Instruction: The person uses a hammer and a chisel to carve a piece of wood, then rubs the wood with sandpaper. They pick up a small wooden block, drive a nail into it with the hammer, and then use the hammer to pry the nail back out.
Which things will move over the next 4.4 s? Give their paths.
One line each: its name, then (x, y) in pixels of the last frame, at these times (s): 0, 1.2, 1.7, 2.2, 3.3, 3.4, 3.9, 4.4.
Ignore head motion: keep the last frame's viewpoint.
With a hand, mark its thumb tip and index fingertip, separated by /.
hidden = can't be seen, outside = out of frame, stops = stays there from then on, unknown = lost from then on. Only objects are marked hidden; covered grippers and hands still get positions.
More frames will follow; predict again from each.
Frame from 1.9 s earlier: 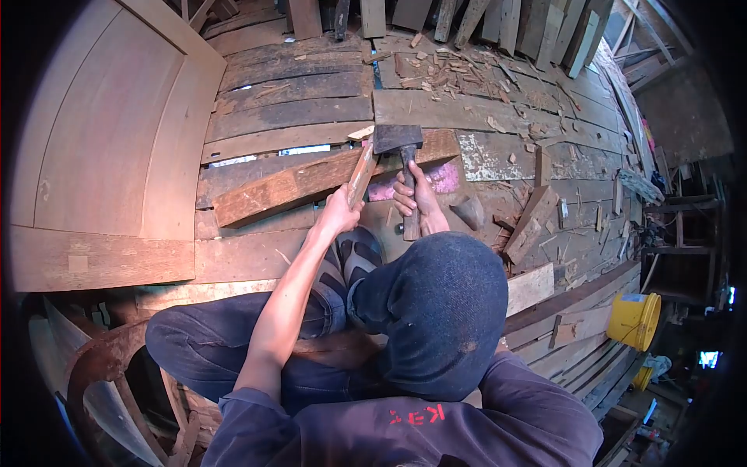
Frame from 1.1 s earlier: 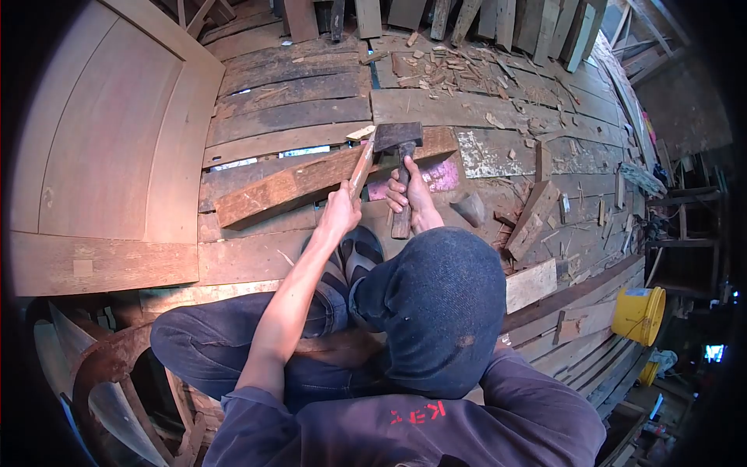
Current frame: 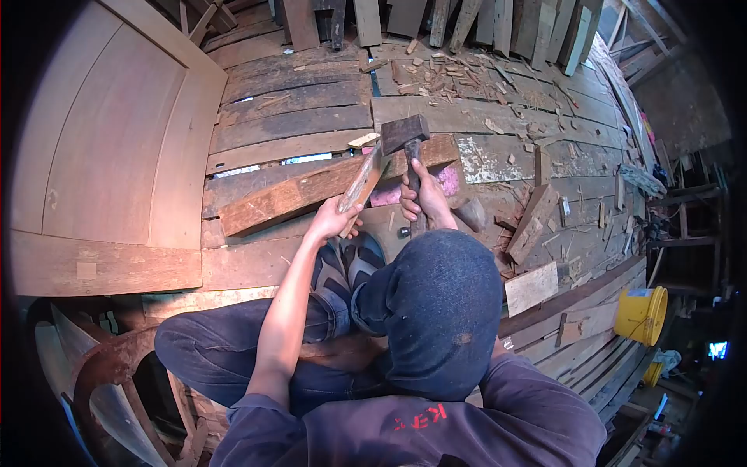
small wooden slat: (362, 183) (369, 184) (365, 187) (372, 183) (352, 174) (355, 174) (348, 162) (363, 152)
hatchet with wooden handle: (411, 153) (410, 163) (409, 167) (416, 167) (411, 163) (402, 167) (409, 184) (415, 200)
left hand: (362, 205)/(359, 205) (365, 213)/(356, 198) (366, 213)/(355, 201) (367, 214)/(357, 200) (350, 205)/(341, 193) (347, 206)/(336, 188) (338, 193)/(328, 178) (352, 188)/(350, 188)
right hand: (416, 161)/(407, 183) (409, 164)/(406, 187) (416, 166)/(408, 185) (418, 169)/(413, 191) (413, 182)/(413, 198) (405, 189)/(412, 200) (415, 208)/(428, 202) (420, 227)/(435, 221)

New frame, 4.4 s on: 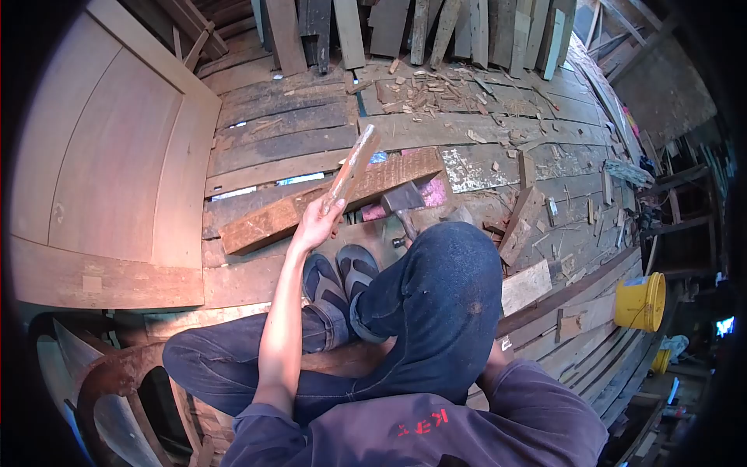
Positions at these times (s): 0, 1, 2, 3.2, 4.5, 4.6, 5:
small wooden slat: (351, 167) (356, 164) (303, 139) (286, 152) (287, 178) (286, 183) (277, 187)
hatchet with wooden handle: (404, 211) (451, 231) hidden hidden (433, 236) stops
claw hammer with black grip: (400, 243) (400, 243) (424, 199) (333, 174) (343, 197) (340, 201) (324, 210)
left hand: (343, 201)/(342, 202) (337, 209)/(342, 208) (296, 179)/(287, 163) (318, 188)/(292, 171) (292, 185)/(296, 177) (290, 188)/(293, 180) (282, 188)/(286, 183)
right hand: (410, 237)/(424, 230) (450, 270)/(454, 270) (465, 230)/(467, 235) (354, 148)/(365, 165) (356, 183)/(369, 196) (355, 190)/(371, 199) (356, 205)/(366, 206)

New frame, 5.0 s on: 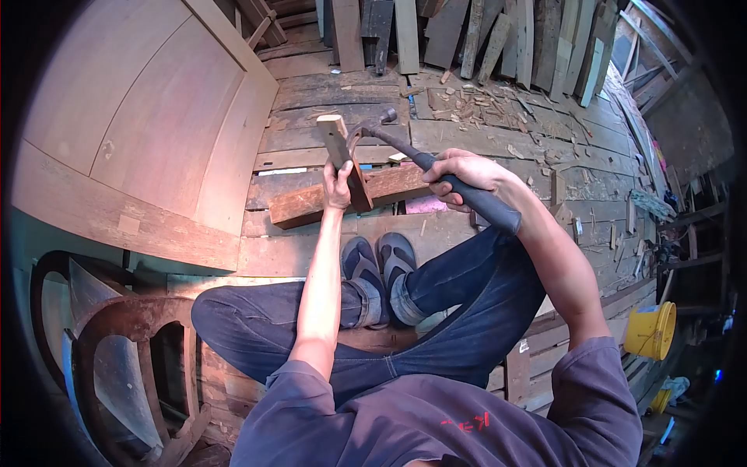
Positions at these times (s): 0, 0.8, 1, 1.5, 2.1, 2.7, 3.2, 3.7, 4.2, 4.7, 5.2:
small wooden slat: (343, 161) (380, 187) (383, 194) (389, 193) (377, 196) (367, 180) (363, 189) (346, 203) (351, 207) (367, 188) (367, 183)
claw hammer with black grip: (423, 159) (417, 184) (413, 189) (401, 168) (378, 175) (361, 167) (361, 173) (362, 170) stops
left hand: (349, 162)/(351, 159) (368, 190)/(350, 168) (367, 199)/(353, 182) (372, 198)/(350, 184) (364, 204)/(342, 189) (361, 182)/(344, 174) (339, 194)/(327, 189) (327, 128)/(293, 143) (322, 109)/(319, 105) (351, 195)/(343, 180) (352, 192)/(344, 182)
right hand: (427, 176)/(434, 179) (413, 194)/(414, 196) (407, 195)/(407, 196) (398, 135)/(394, 168) (381, 165)/(376, 177) (371, 180)/(364, 187) (385, 173)/(371, 175) (381, 168)/(372, 173) (387, 174)/(374, 174) (389, 164)/(376, 167) (394, 184)/(377, 182)

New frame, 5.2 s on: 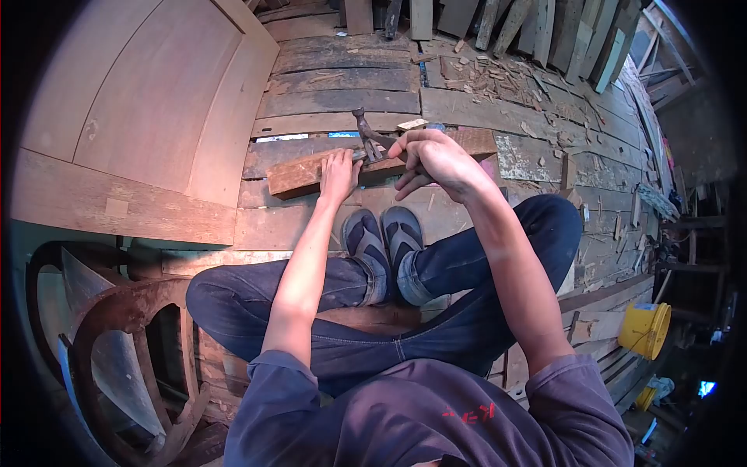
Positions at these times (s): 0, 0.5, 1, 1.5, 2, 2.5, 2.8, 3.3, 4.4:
small wooden slat: (376, 153) (379, 149) (393, 146) stops
claw hammer with black grip: (385, 142) (384, 148) (390, 158) (388, 163) (389, 169) (389, 172) (389, 174) stops
right hand: (415, 162)/(394, 157) (411, 167)/(402, 162) (416, 188)/(406, 181) (411, 197)/(403, 192) (410, 212)/(405, 209) (409, 220)/(406, 217) (409, 223)/(407, 220) (408, 231)/(407, 226) (409, 237)/(412, 233)

